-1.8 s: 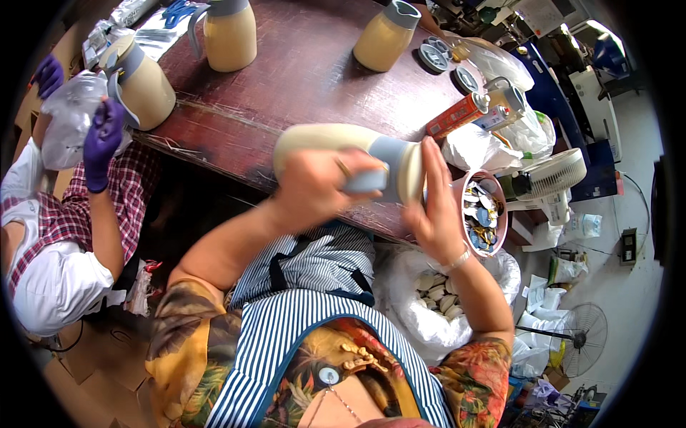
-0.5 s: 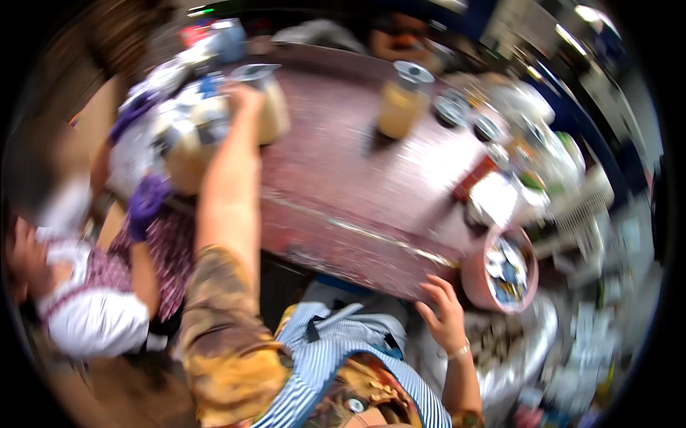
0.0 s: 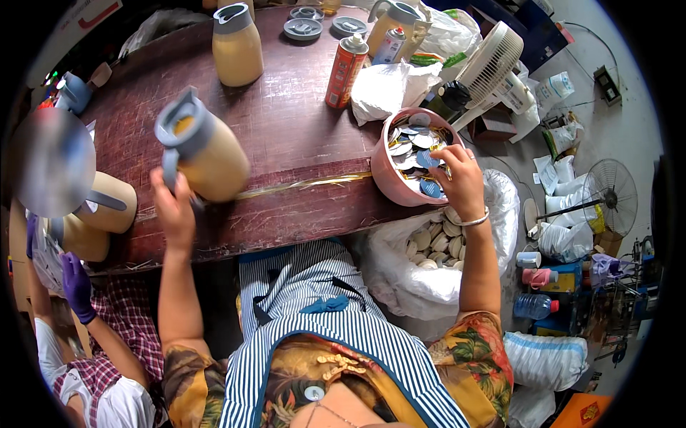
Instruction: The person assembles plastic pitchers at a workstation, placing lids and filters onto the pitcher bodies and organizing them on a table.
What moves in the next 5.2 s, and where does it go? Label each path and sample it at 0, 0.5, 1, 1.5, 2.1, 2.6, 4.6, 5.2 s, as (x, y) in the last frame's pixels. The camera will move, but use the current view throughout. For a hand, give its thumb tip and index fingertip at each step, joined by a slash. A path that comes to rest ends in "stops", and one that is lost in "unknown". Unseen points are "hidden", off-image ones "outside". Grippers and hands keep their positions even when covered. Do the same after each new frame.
cream pitcher with gray handle: (206, 150) (279, 203) (295, 196) (294, 196) (278, 189) (295, 197) (272, 268) (243, 244)
cream pitcher lid: hidden hidden hidden hidden hidden hidden (286, 273) (257, 247)
round tag with gold string: (428, 159) (434, 162) (447, 164) (348, 216) (313, 224) hidden hidden hidden
left hand: (178, 173)/(174, 173) (269, 243)/(253, 240) (297, 243)/(304, 227) (288, 245)/(288, 242) (286, 241)/(298, 218) (269, 237)/(246, 218) (294, 266)/(270, 233) (282, 252)/(254, 231)
right hand: (433, 166)/(434, 154) (437, 168)/(436, 159) (458, 163)/(453, 159) (363, 215)/(359, 209) (298, 239)/(303, 210) (289, 231)/(294, 220) (341, 309)/(284, 255) (288, 256)/(242, 237)

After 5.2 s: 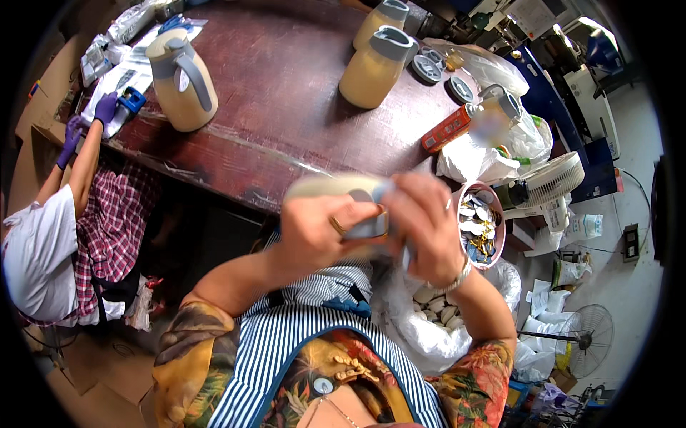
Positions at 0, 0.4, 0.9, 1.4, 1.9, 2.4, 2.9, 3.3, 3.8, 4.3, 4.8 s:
cream pitcher with gray handle: (338, 209) (288, 132) (236, 77) stops
cream pitcher with gray handle: (375, 68) (375, 68) (373, 106) (394, 215) (380, 206) (373, 168) (372, 172) (389, 178) (376, 189) (364, 187) (364, 191)
cream pitcher lid: (405, 214) (282, 83) (231, 32) stops
round tag with gold string: hidden hidden hidden hidden (496, 215) (453, 221) (403, 208) (417, 208) (381, 191) (384, 198) (387, 205)
left hand: (377, 232)/(374, 203) (258, 122)/(241, 114) (290, 140)/(290, 115) (378, 253)/(367, 201) (345, 211)/(337, 216) (365, 214)/(362, 206) (366, 206)/(369, 204) (335, 182)/(345, 181) (373, 175)/(392, 174) (332, 187)/(323, 165) (332, 191)/(326, 164)
right hand: (384, 237)/(376, 201) (391, 100)/(404, 68) (393, 99)/(396, 86) (474, 212)/(474, 207) (502, 217)/(501, 214) (463, 222)/(463, 211) (410, 208)/(411, 200) (416, 214)/(421, 209) (367, 210)/(389, 175) (380, 273)/(395, 266) (417, 289)/(425, 285)

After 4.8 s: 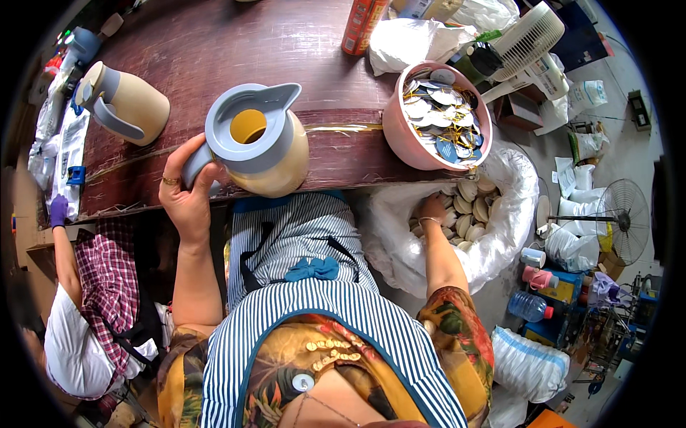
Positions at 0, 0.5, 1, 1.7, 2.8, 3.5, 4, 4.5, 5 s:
cream pitcher with gray handle: (258, 141) (266, 184) (240, 227) (202, 194) (200, 139) (105, 128) stops
cream pitcher with gray handle: hidden hidden hidden hidden (165, 3) outside (229, 109) (226, 123) (240, 122)
cream pitcher lid: hidden (401, 220) (336, 214) (329, 143) (232, 79) (65, 115) stops
round tag with gold string: (251, 156) (256, 164) (248, 166) (235, 170) hidden hidden hidden hidden hidden
round tag with gold string: hidden hidden hidden hidden hidden hidden hidden (442, 76) (337, 127)
left hand: (216, 164)/(199, 141) (265, 214)/(255, 177) (261, 238)/(247, 199) (269, 211)/(249, 179) (182, 142)/(166, 136) (148, 156)/(143, 146) (231, 142)/(222, 148) (265, 174)/(263, 177) (247, 167)/(254, 154)
right hand: (425, 204)/(432, 198) (432, 242)/(427, 202) (311, 260)/(291, 170) (280, 223)/(296, 113) (221, 140)/(195, 73) outside (408, 42)/(403, 28) (454, 77)/(452, 73) (351, 133)/(353, 123)

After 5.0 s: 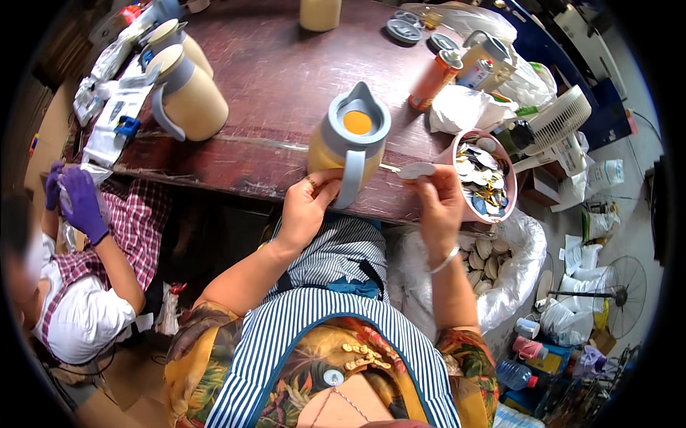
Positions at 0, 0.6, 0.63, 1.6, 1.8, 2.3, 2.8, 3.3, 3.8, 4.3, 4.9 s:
cream pitcher with gray handle: (347, 143) (350, 142) (350, 142) (329, 152) (338, 142) (325, 164) (329, 161) (346, 201) (323, 195) (328, 184) (325, 168)
cream pitcher lid: hidden hidden hidden hidden hidden hidden (457, 267) (398, 197) (392, 194) (400, 158) (366, 147)
round tag with gold string: (416, 170) (398, 169) (397, 169) (339, 152) (321, 163) (285, 186) (292, 186) (345, 181) (342, 178) (344, 170) (322, 159)
left hand: (337, 181)/(343, 172) (354, 187)/(358, 176) (355, 186)/(358, 176) (305, 121)/(315, 111) (312, 134)/(298, 114) (286, 166)/(283, 142) (296, 168)/(291, 148) (347, 216)/(347, 188) (355, 217)/(354, 188) (372, 191)/(370, 174) (349, 182)/(325, 159)
right hand: (425, 178)/(428, 171) (395, 178)/(402, 172) (394, 177)/(401, 172) (321, 173)/(338, 137) (325, 149)/(340, 138) (460, 268)/(461, 265) (463, 265)/(466, 264) (383, 258)/(389, 189) (375, 220)/(385, 160) (385, 167)/(386, 121) (350, 178)/(336, 113)

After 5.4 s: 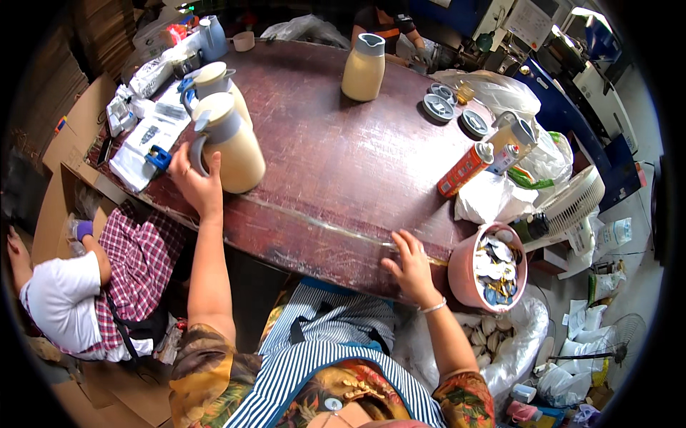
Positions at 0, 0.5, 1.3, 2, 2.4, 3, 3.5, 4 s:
cream pitcher with gray handle: (229, 148) (218, 139) stops
cream pitcher with gray handle: (363, 68) (368, 69) (372, 236) (363, 250) (361, 251) (361, 250) (353, 240) (321, 225)
cream pitcher lid: (213, 110) (200, 101) stops
left hand: (218, 148)/(194, 145) (374, 61)/(373, 42) (362, 222)/(378, 219) (349, 238)/(360, 237) (351, 239)/(359, 238) (358, 249)/(358, 239) (325, 237)/(338, 228) (314, 184)/(297, 192)
right hand: (384, 263)/(395, 235) (382, 273)/(391, 255) (373, 245)/(400, 202) (381, 260)/(386, 237) (378, 260)/(388, 238) (383, 260)/(385, 231) (417, 270)/(422, 241) (513, 246)/(512, 245)

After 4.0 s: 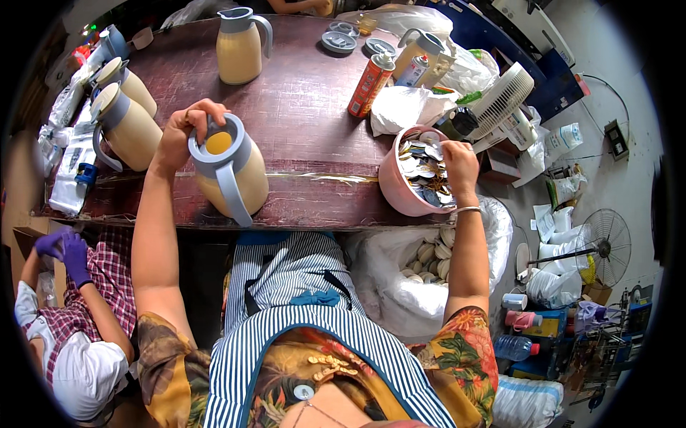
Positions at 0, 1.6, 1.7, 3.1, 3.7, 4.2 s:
cream pitcher with gray handle: (229, 169) (238, 162) (238, 162) (265, 179) (264, 236) (218, 249)
cream pitcher lid: hidden hidden hidden (422, 256) (349, 201) (340, 216)
round tag with gold string: hidden (272, 182) (271, 184) hidden (283, 236) (273, 234)
left hand: (210, 131)/(197, 143) (260, 200)/(262, 177) (264, 201)/(267, 179) (229, 195)/(220, 184) (293, 233)/(282, 207) (297, 212)/(290, 180)
right hand: (443, 148)/(442, 147) (276, 187)/(283, 162) (273, 189)/(280, 162) (431, 260)/(437, 261) (344, 253)/(313, 180) (323, 283)/(282, 203)

